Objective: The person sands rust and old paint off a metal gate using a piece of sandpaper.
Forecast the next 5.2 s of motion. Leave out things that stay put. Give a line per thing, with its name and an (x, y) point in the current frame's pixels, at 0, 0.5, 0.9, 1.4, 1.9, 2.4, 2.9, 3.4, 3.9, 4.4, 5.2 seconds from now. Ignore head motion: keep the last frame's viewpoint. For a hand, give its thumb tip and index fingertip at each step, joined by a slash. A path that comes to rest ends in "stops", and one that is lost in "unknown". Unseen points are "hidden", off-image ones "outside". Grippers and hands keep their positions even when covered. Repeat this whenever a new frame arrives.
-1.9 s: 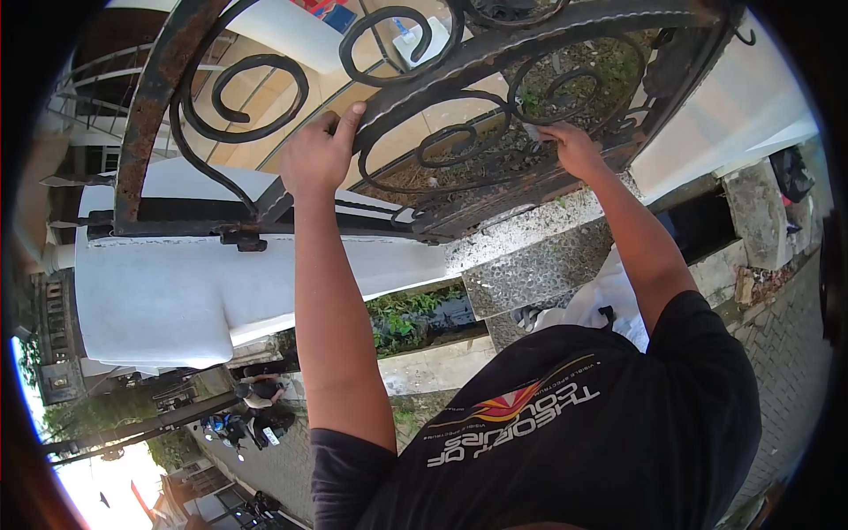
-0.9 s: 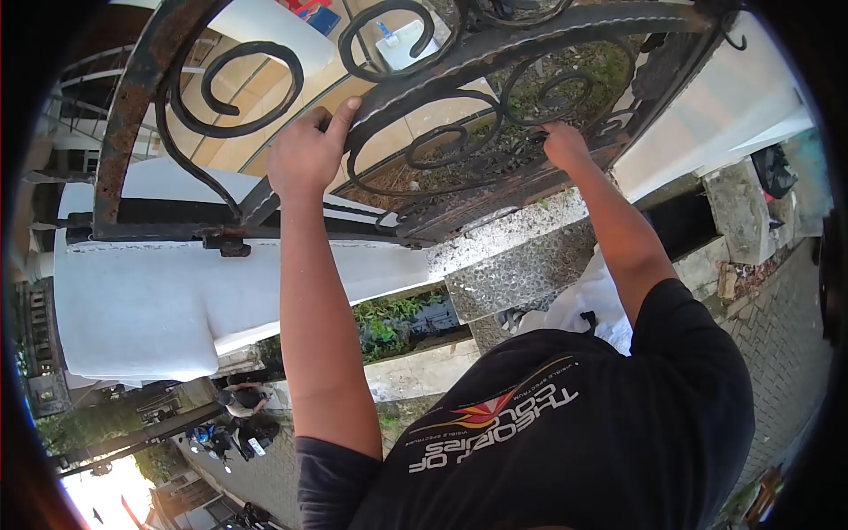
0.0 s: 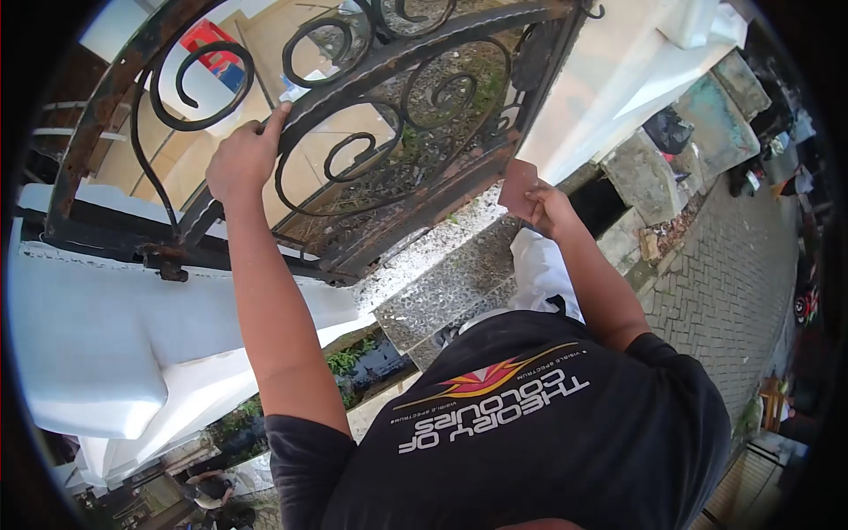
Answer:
reddish-brown sandpaper: (518, 188) (545, 210) (509, 192) (465, 138) (444, 137) (424, 151) (419, 157) (432, 145) (446, 144) (456, 142) (473, 142)
left hand: (289, 108)/(260, 131) (291, 115)/(263, 126) (286, 110)/(261, 127) (248, 119)/(247, 137) (237, 131)/(238, 146) (236, 133)/(237, 147) (237, 131)/(236, 148) (238, 131)/(237, 146) (236, 133)/(233, 149) (235, 135)/(234, 148) (228, 139)/(225, 159)
right hand: (529, 192)/(521, 176) (564, 199)/(548, 193) (517, 179)/(516, 173) (471, 147)/(467, 146) (446, 143)/(435, 135) (419, 160)/(418, 151) (419, 162)/(421, 155) (424, 141)/(423, 147) (436, 141)/(432, 142) (453, 129)/(452, 134) (469, 128)/(465, 136)

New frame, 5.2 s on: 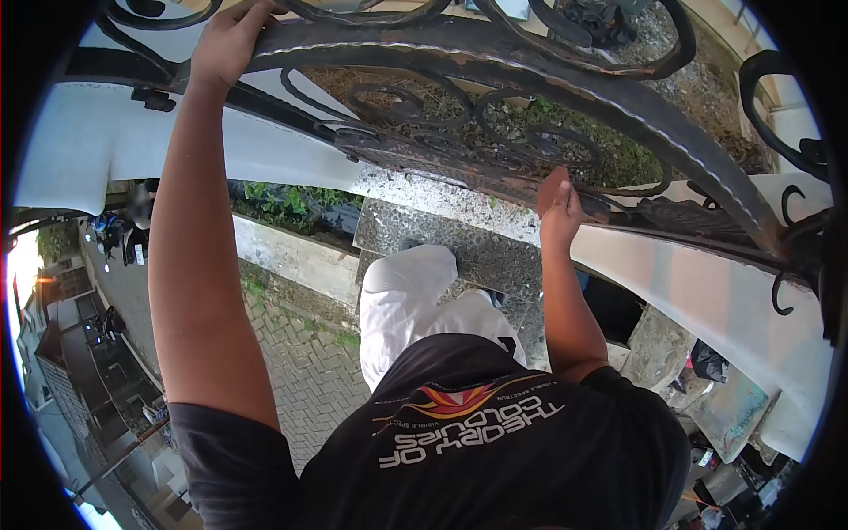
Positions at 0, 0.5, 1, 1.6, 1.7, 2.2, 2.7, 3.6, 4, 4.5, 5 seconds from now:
reddish-brown sandpaper: (551, 191) (530, 187) (515, 220) (583, 286) (581, 288) (531, 292) (498, 307) (467, 310) (360, 236) (196, 54) (255, 45)
left hand: (263, 3)/(267, 13) (265, 5)/(269, 16) (266, 4)/(269, 17) outside/(269, 3) (248, 3)/(257, 8) (492, 272)/(511, 245) (480, 315)/(478, 302) (447, 291)/(452, 285) (370, 251)/(363, 231) (212, 80)/(200, 48) (264, 68)/(265, 34)
right hand: (560, 178)/(555, 176) (546, 165)/(533, 162) (552, 209)/(529, 200) (597, 296)/(601, 264) (592, 297)/(595, 270) (538, 302)/(545, 271) (525, 300)/(530, 294) (481, 320)/(500, 295) (406, 253)/(398, 238) unknown

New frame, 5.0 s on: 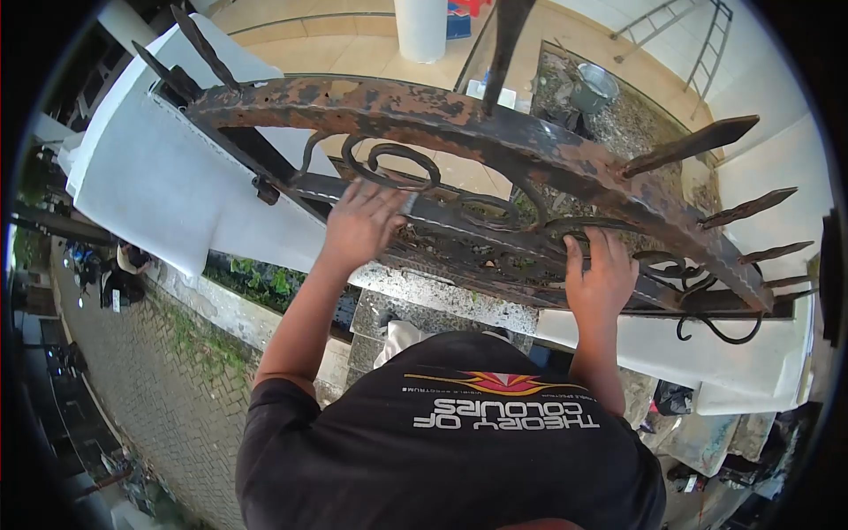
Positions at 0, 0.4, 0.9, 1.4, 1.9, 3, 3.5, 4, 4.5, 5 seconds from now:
reddish-brown sandpaper: (395, 199) (404, 197) (344, 179) (370, 186) hidden (381, 194) (310, 150) (298, 137) (295, 152) (321, 210)
left hand: (402, 219)/(402, 193) (418, 216)/(414, 193) (380, 201)/(374, 183) (398, 212)/(391, 193) (415, 184)/(404, 186) (367, 217)/(375, 202) (313, 158)/(302, 133) (319, 152)/(325, 132) (296, 166)/(309, 149) (345, 228)/(339, 208)

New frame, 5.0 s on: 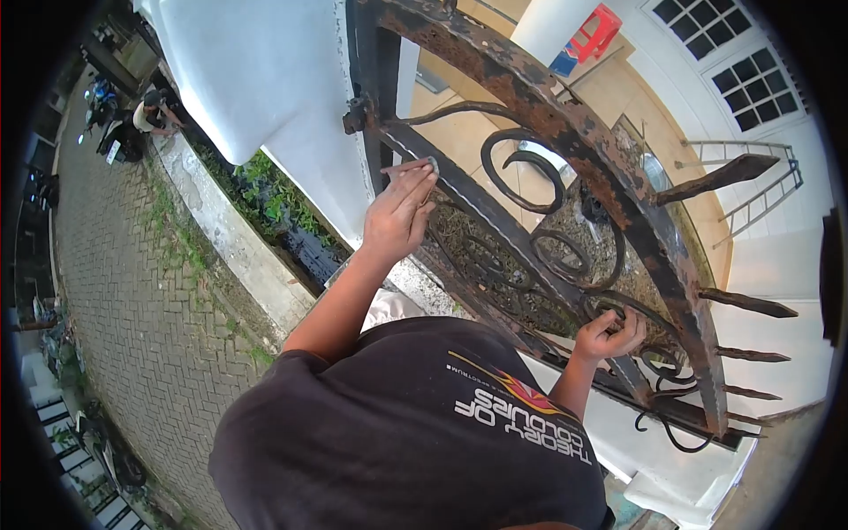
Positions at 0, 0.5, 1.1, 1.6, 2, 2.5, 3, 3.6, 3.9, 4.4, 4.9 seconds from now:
reddish-brown sandpaper: (413, 168) (456, 173) (501, 212) (488, 212) (542, 304) (629, 382) (712, 360) (721, 333) (720, 337) (747, 419) (759, 384)
left hand: (428, 198)/(434, 177) (492, 210)/(493, 200) (513, 255)/(524, 241) (484, 243)/(493, 231) (538, 308)/(532, 294) (603, 381)/(635, 327) (673, 219)/(655, 129) (663, 245)/(608, 160) (665, 248)/(607, 159) (664, 240)/(602, 155) (661, 241)/(598, 155)
right hand: (615, 309)/(631, 305) (614, 309)/(631, 305) (611, 308)/(626, 306) (611, 310)/(627, 307) (600, 334)/(632, 323) (616, 396)/(637, 390) (693, 376)/(729, 356) (683, 356)/(722, 349) (690, 357)/(720, 356) (747, 451)/(752, 432) (770, 409)/(770, 388)

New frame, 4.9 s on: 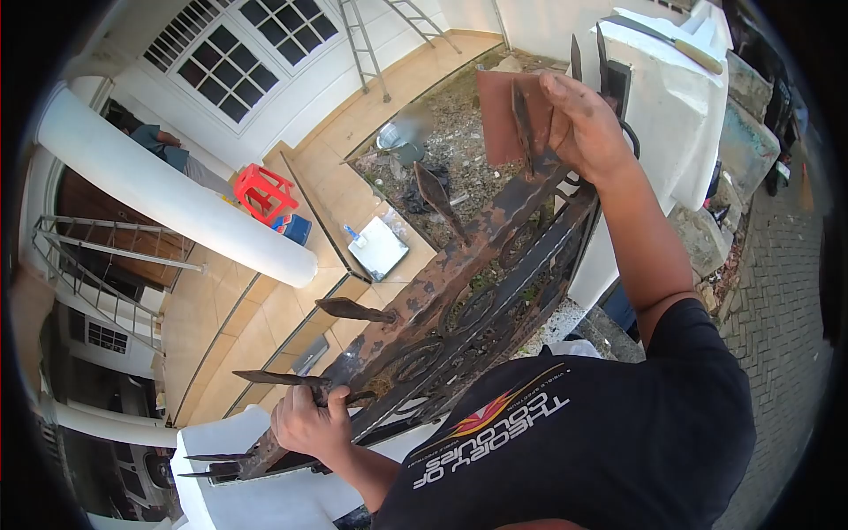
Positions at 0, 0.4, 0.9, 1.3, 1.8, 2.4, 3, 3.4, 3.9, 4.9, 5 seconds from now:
reddish-brown sandpaper: (510, 117) (509, 115) (505, 138) (505, 101) (507, 100) (541, 163) (521, 166) (531, 160) (641, 159) (629, 182) (637, 184)
left hand: (349, 380)/(314, 401) (350, 380)/(314, 401) (347, 380)/(310, 391) (346, 380)/(312, 397) (349, 378)/(311, 392) (349, 373)/(309, 385) (352, 372)/(309, 381) (339, 372)/(307, 389) stops
right hand: (541, 75)/(516, 79) (529, 44)/(504, 66) (532, 71)/(503, 97) (501, 154)/(492, 105) (528, 149)/(511, 104) (578, 198)/(556, 169) (550, 195)/(543, 165) (553, 189)/(542, 164) (660, 168)/(646, 151) (649, 178)/(637, 164) (657, 182)/(644, 168)

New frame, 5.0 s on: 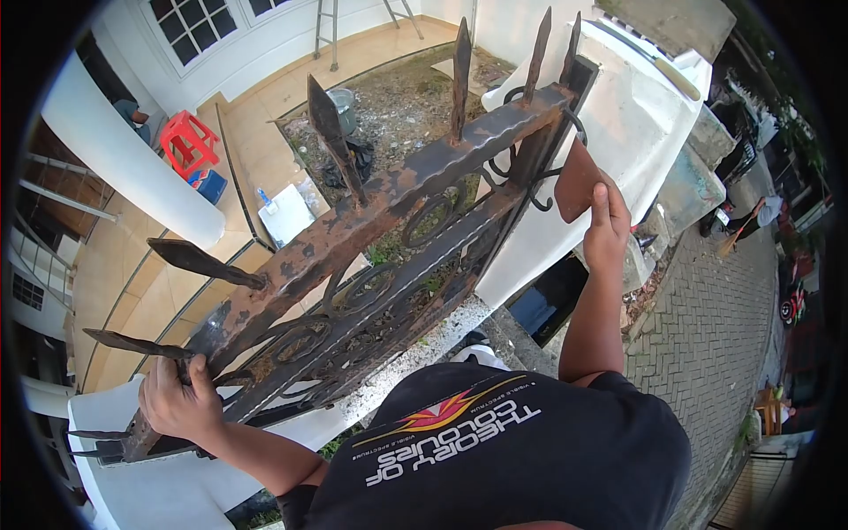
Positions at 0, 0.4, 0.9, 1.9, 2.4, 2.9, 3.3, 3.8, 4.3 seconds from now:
reddish-brown sandpaper: (576, 182) (540, 174) (482, 245) (419, 326) (431, 320) (426, 320) (424, 330) stops
left hand: (203, 349)/(178, 364) (199, 347)/(177, 361) (221, 405)/(194, 377) (410, 327)/(397, 307) (423, 350)/(417, 327) (403, 347)/(405, 329) (407, 331)/(411, 322) (400, 330)/(394, 329) (396, 327)/(390, 331)
right hand: (601, 183)/(588, 168) (581, 171)/(562, 168) (493, 230)/(490, 225) (433, 312)/(433, 304) (444, 286)/(451, 297) (442, 282)/(424, 292) (425, 320)/(415, 307) (427, 315)/(427, 301) (430, 314)/(411, 302)

